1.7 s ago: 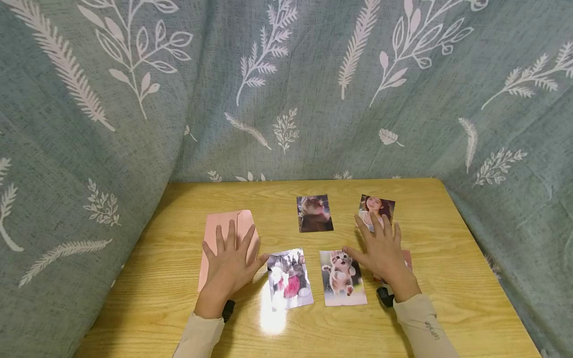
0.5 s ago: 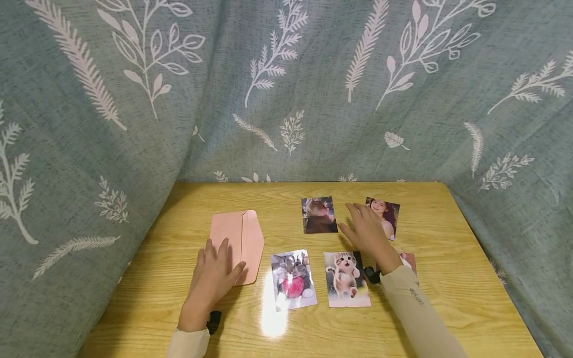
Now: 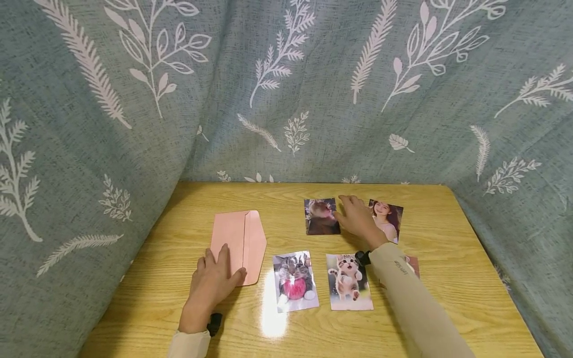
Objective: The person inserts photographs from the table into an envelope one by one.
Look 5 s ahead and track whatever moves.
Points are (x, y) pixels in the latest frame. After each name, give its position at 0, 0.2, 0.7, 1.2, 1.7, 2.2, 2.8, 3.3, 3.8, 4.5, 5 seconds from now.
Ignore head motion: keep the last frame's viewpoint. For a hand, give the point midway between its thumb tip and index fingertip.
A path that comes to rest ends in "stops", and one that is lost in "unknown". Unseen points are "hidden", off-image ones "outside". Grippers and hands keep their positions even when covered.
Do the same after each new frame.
dark monkey photograph: (321, 216) (321, 216) (322, 216) (321, 219) (316, 220) (296, 223) (268, 235) (256, 240) (254, 243) stops
right hand: (328, 203) (326, 203) (324, 202) (328, 202) (325, 201) (305, 204) (274, 214) (261, 219) (255, 221) (254, 222) (258, 234)

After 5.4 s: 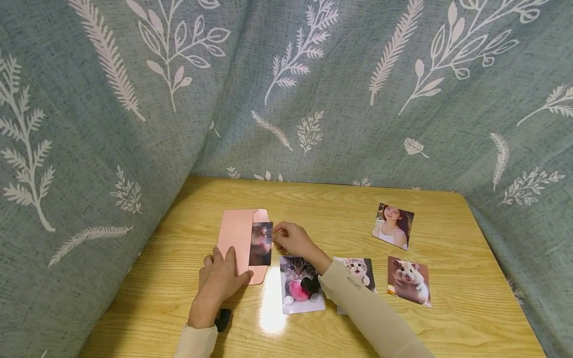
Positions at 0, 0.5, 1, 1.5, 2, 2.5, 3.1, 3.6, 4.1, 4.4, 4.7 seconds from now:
right hand: (265, 235) (263, 235) (259, 233) (255, 235) (251, 237) (253, 237) (281, 236) (304, 246) (306, 257) (307, 258) (311, 255)

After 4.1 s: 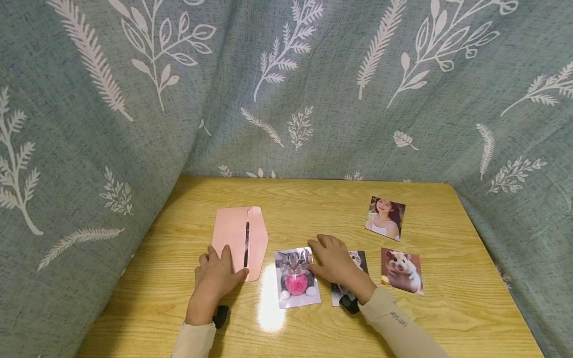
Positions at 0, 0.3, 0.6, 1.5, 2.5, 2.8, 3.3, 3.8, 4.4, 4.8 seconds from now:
photograph of gray tabby cat with pink ball: (297, 277) (297, 277) (297, 274) (300, 261) (276, 239) (270, 236) (263, 239) (259, 240) (255, 241) (253, 242)
right hand: (301, 253) (301, 253) (305, 250) (308, 235) (286, 216) (279, 214) (270, 216) (262, 217) (255, 219) (251, 220)

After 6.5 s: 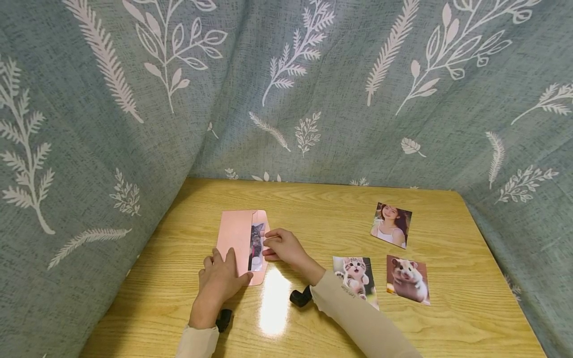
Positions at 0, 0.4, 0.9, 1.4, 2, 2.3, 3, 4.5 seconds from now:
right hand: (258, 238) (254, 238) (249, 238) (248, 239) (262, 238) (284, 241) (332, 247) (358, 262)

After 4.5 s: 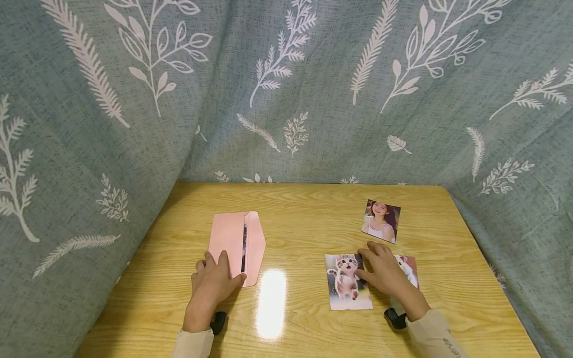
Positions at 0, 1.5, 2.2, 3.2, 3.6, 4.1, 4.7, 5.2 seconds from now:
photograph of pale kitten with raised paws: (348, 281) (328, 264) (293, 245) (263, 240) (258, 242) (254, 244) (250, 246) (251, 247)
right hand: (350, 259) (333, 238) (300, 220) (269, 217) (263, 220) (256, 221) (248, 223) (251, 226)

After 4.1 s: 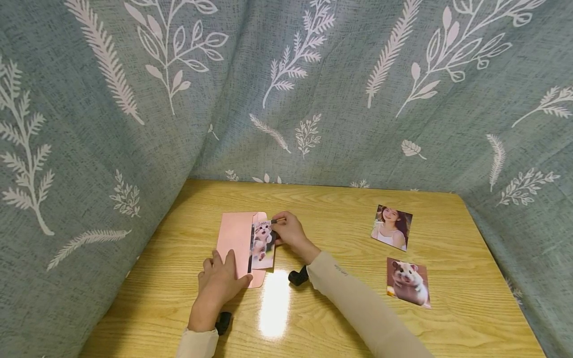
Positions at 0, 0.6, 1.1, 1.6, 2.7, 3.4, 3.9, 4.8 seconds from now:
right hand: (264, 222) (257, 224) (260, 226) (263, 239) (256, 239) (249, 240) (247, 240) (272, 237)

